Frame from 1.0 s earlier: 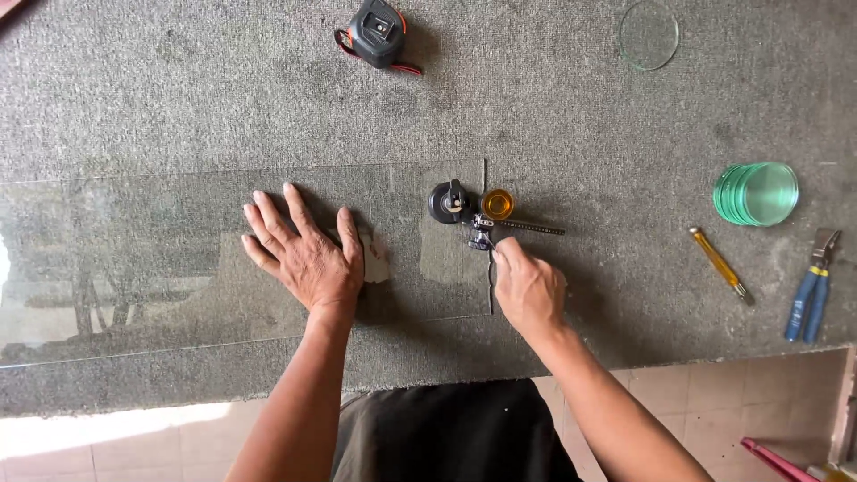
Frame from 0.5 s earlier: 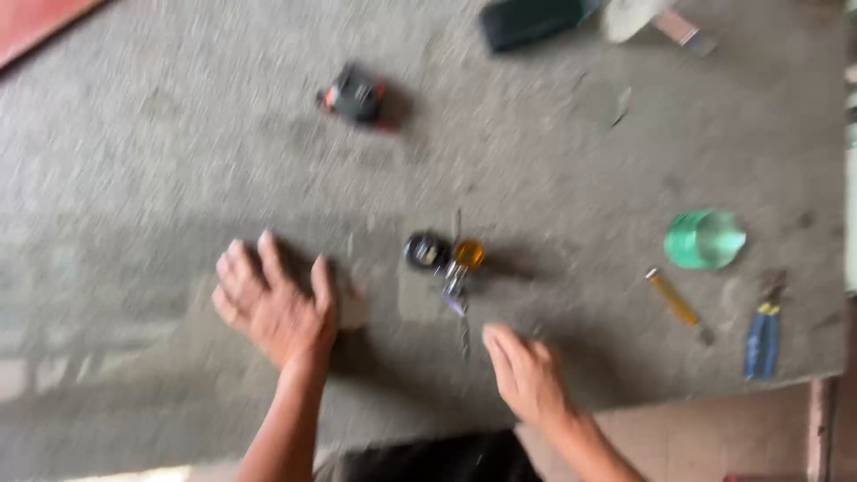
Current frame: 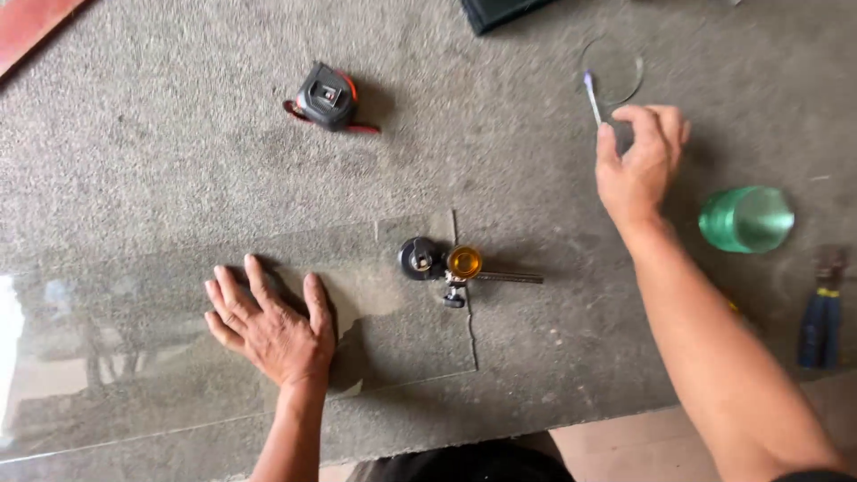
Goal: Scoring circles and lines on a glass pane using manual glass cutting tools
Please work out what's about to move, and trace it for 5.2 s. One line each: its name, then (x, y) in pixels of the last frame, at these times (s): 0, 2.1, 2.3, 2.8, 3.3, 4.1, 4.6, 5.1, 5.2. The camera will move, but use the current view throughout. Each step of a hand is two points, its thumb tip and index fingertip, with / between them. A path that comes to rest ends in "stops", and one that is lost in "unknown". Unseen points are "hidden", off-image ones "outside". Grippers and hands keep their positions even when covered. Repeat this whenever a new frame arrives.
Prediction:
black circle glass cutter with suction cup and amber knob: (447, 266) (460, 263) (453, 268) (413, 284) (373, 294) (429, 232) (456, 253) (448, 258) (446, 260)
left hand: (312, 278)/(246, 261) (291, 244)/(236, 226) (283, 261)/(213, 242) (271, 274)/(179, 263) (211, 284)/(119, 281) (215, 286)/(114, 284) stops
right hand: (602, 133)/(609, 128) (529, 261)/(530, 270) (527, 269)/(531, 275) (392, 345)/(400, 357) (381, 319)/(347, 266) (423, 193)/(443, 116) (481, 261)/(530, 211) (477, 278)/(521, 236) (474, 281)/(520, 234)

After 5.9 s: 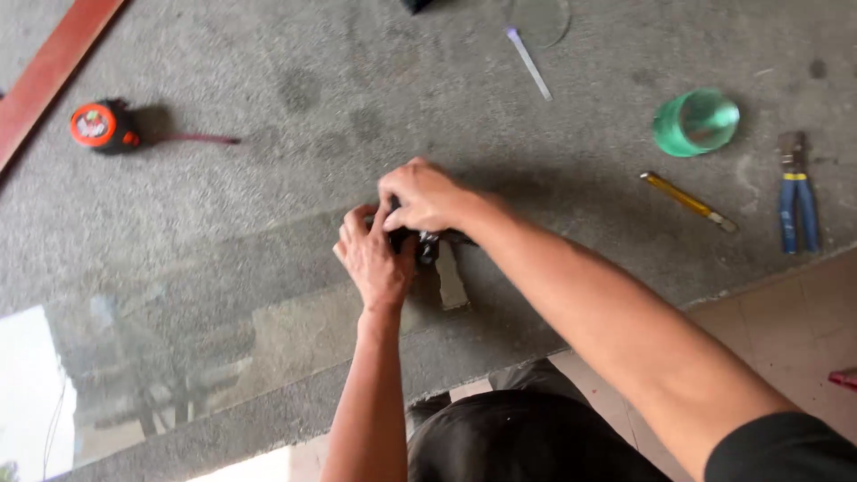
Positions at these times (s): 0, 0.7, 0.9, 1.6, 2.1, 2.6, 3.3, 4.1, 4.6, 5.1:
black circle glass cutter with suction cup and amber knob: (420, 241) (455, 222) (531, 198) (555, 183) (555, 183) (555, 183) (551, 204) (454, 292) (456, 296) (453, 301)
yellow pen-style glass cutter: (687, 201) (687, 201) (678, 205) (468, 243) (443, 227) (639, 243) (652, 217) stops
left hand: (415, 243)/(391, 203) (446, 250)/(435, 219) (531, 226)/(521, 208) (313, 262)/(271, 267) (298, 274)/(247, 273) (347, 260)/(292, 249) (535, 235)/(516, 190) (453, 313)/(414, 264) (448, 312)/(420, 276) (438, 320)/(414, 286)
right hand: (384, 228)/(387, 210) (636, 204)/(637, 194) (676, 218)/(695, 201) (484, 257)/(482, 246) (457, 241)/(458, 232) (635, 261)/(646, 257) (587, 201)/(584, 187) (517, 285)/(517, 277) (525, 276)/(523, 269) (529, 280)/(523, 275)

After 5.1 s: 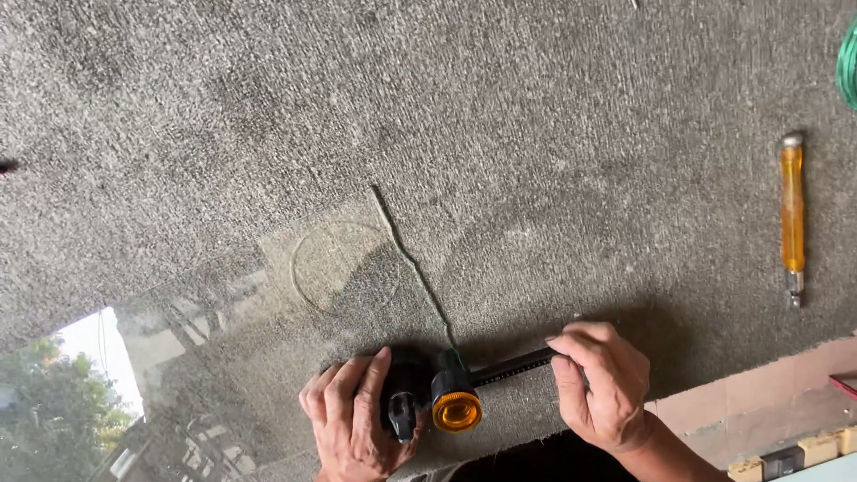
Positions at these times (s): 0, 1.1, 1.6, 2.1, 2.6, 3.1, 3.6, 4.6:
black circle glass cutter with suction cup and amber knob: (439, 398) (446, 377) (447, 369) (443, 373) (401, 398) (427, 384) (438, 374) (438, 374)
white swab with purple tip: (635, 4) (635, 4) (635, 4) (635, 4) (635, 4) (635, 4) (635, 4) (460, 357)
left hand: (420, 407)/(383, 353) (427, 415)/(379, 361) (423, 396)/(381, 358) (428, 400)/(390, 359) (417, 392)/(389, 350) (423, 399)/(389, 362) (172, 435)/(82, 444) (181, 364)/(72, 404)
right hand: (562, 360)/(553, 341) (567, 344)/(550, 331) (571, 345)/(553, 330) (563, 355)/(549, 342) (369, 469)/(388, 430) (378, 382)/(407, 384) (585, 286)/(592, 298) (524, 295)/(521, 304)

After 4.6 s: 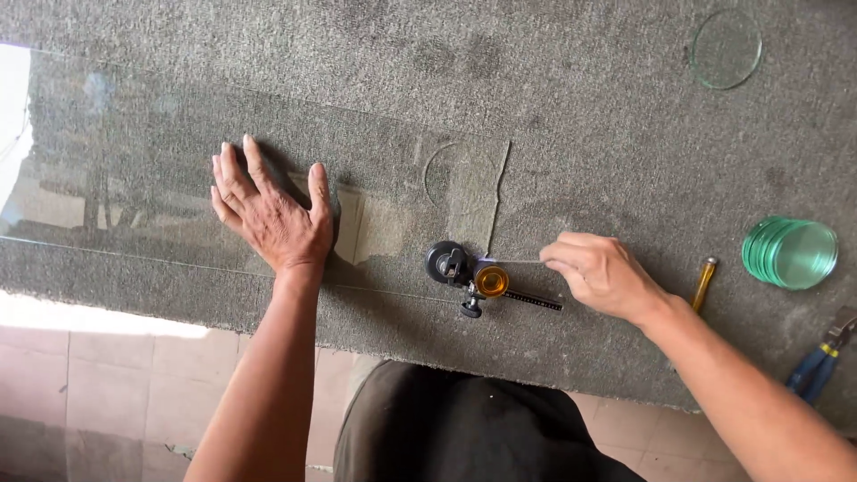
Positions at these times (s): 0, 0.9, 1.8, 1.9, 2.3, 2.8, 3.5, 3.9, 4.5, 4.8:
black circle glass cutter with suction cup and amber knob: (475, 277) (475, 277) (475, 277) (475, 277) (475, 277) (475, 277) (473, 277) (475, 280) (440, 282) (419, 291)
white swab with purple tip: (513, 260) (454, 221) (485, 320) (489, 345) (719, 149) (707, 114) stops
left hand: (321, 168)/(247, 140) (324, 168)/(249, 137) (325, 168)/(256, 137) (322, 173)/(253, 143) (329, 166)/(259, 136) (349, 168)/(276, 135) (334, 172)/(304, 135) (334, 175)/(271, 140) (286, 174)/(225, 116) (281, 168)/(215, 116)
right hand: (551, 259)/(544, 266) (508, 230)/(510, 254) (480, 336)/(480, 334) (501, 388)/(499, 362) (710, 186)/(698, 197) (670, 186)/(656, 198) (555, 284)/(562, 291) (543, 292)/(557, 297) (406, 338)/(418, 350) (402, 327)/(418, 280)

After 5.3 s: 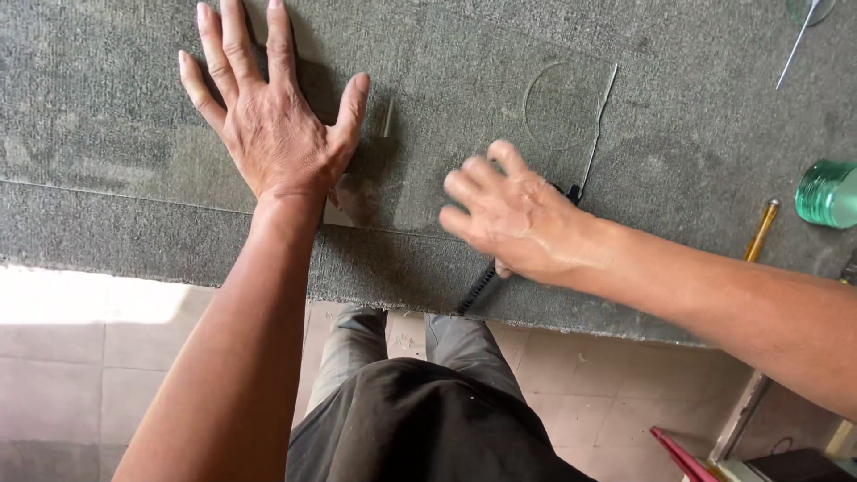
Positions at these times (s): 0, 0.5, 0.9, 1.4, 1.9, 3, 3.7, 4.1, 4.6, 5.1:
black circle glass cutter with suction cup and amber knob: (549, 212) (578, 183) (573, 211) (560, 216) (552, 214) (750, 82) (744, 105) stops
yellow pen-style glass cutter: (759, 236) (759, 236) (759, 236) (759, 236) (759, 236) (709, 251) (596, 250) (629, 254) (679, 201) (625, 125)
left hand: (368, 75)/(277, 0) (374, 73)/outside (380, 76)/outside (377, 82)/outside (543, 242)/(558, 171) (705, 106)/(713, 36) (398, 104)/(323, 49) (393, 104)/(320, 47) (396, 83)/(313, 30) (394, 84)/(313, 23)
right hand: (519, 255)/(471, 218) (597, 153)/(684, 82) (597, 218)/(673, 198) (582, 244)/(650, 224) (536, 207)/(543, 185) (713, 278)/(713, 268) (606, 279)/(603, 270) (624, 284)/(620, 278) (638, 186)/(634, 177) (594, 98)/(591, 96)

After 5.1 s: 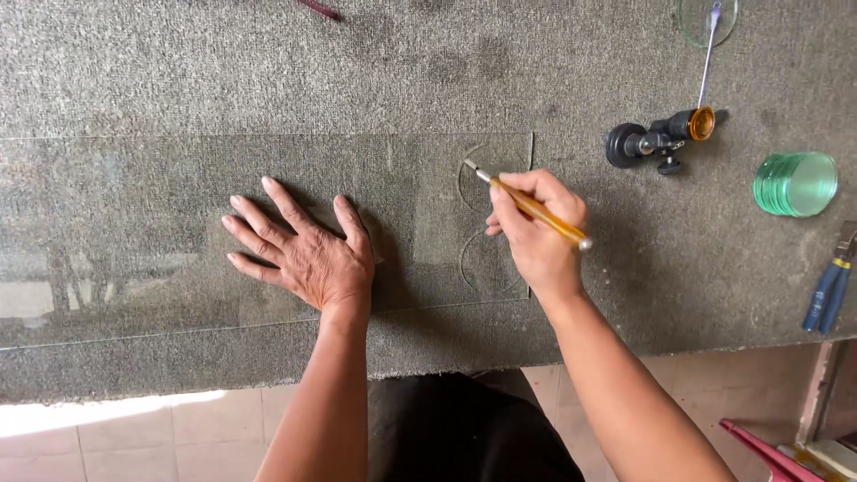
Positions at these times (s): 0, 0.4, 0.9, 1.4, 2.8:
yellow pen-style glass cutter: (530, 205) (516, 172) (504, 178) (500, 176) (502, 243)
right hand: (495, 192)/(496, 187) (485, 158)/(483, 153) (480, 152)/(486, 159) (479, 150)/(483, 162) (486, 215)/(491, 230)

